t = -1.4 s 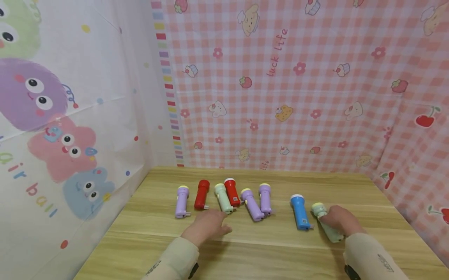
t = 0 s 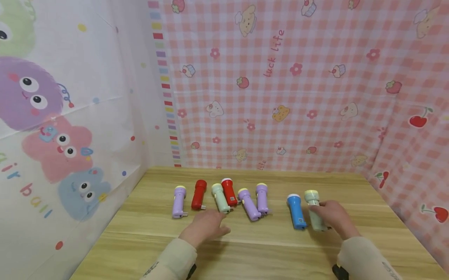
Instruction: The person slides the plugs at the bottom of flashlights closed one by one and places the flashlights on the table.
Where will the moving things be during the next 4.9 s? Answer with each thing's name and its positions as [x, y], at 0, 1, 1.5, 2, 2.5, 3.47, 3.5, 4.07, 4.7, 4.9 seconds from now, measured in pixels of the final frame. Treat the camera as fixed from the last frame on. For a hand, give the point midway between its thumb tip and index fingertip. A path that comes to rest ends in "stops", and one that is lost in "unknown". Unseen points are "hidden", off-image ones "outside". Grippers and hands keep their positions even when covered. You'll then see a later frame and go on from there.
pale green flashlight: [315, 211] [288, 213] [275, 215] [267, 216] [261, 215] [256, 214] [256, 214] [253, 214] stops
left hand: [226, 220] [231, 221] [233, 221] [243, 219] [251, 223] [254, 224] [254, 224] [251, 223] stops
right hand: [308, 206] [281, 209] [272, 207] [260, 209] [255, 209] [251, 209] [251, 209] [249, 210] stops

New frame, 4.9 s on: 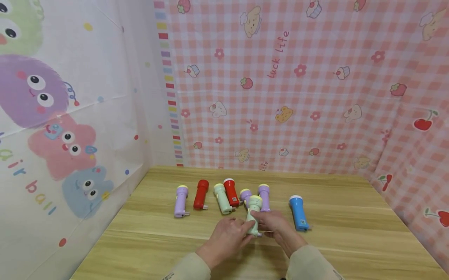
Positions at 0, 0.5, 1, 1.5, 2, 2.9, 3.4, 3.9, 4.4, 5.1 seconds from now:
pale green flashlight: [254, 215] [254, 216] [255, 217] [255, 220] [254, 221] [253, 225] [253, 229] [251, 231] [247, 234] [242, 236]
left hand: [252, 225] [252, 226] [251, 226] [251, 228] [250, 230] [248, 233] [244, 231] [236, 229] [233, 229] [220, 221]
right hand: [250, 211] [252, 212] [253, 212] [252, 214] [253, 214] [251, 218] [250, 222] [248, 225] [244, 227] [241, 230]

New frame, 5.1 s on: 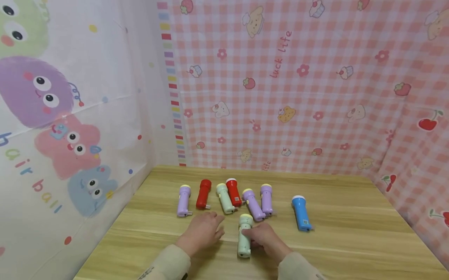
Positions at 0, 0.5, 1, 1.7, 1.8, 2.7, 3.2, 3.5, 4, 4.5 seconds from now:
left hand: [222, 221] [219, 219] [197, 203] [185, 195] stops

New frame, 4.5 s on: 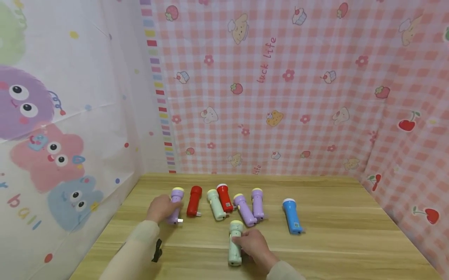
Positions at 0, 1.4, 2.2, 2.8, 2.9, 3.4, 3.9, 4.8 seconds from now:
purple flashlight: [175, 205] [207, 204] [217, 204] [221, 200] [222, 200] [222, 201] [224, 203] [227, 206]
left hand: [178, 203] [209, 202] [218, 199] [222, 196] [222, 196] [223, 197] [225, 199] [228, 202]
right hand: [235, 236] [234, 235] [239, 229] [234, 217] [233, 217] [232, 211] stops

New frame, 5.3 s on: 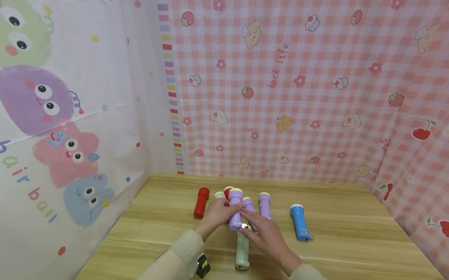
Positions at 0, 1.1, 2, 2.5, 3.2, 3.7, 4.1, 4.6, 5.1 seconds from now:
purple flashlight: [235, 208] [235, 210] [236, 210] [237, 210] [236, 211] [234, 211] [231, 211] [229, 214] [227, 221]
left hand: [236, 205] [237, 205] [238, 206] [238, 206] [238, 207] [235, 207] [232, 207] [230, 209] [230, 215]

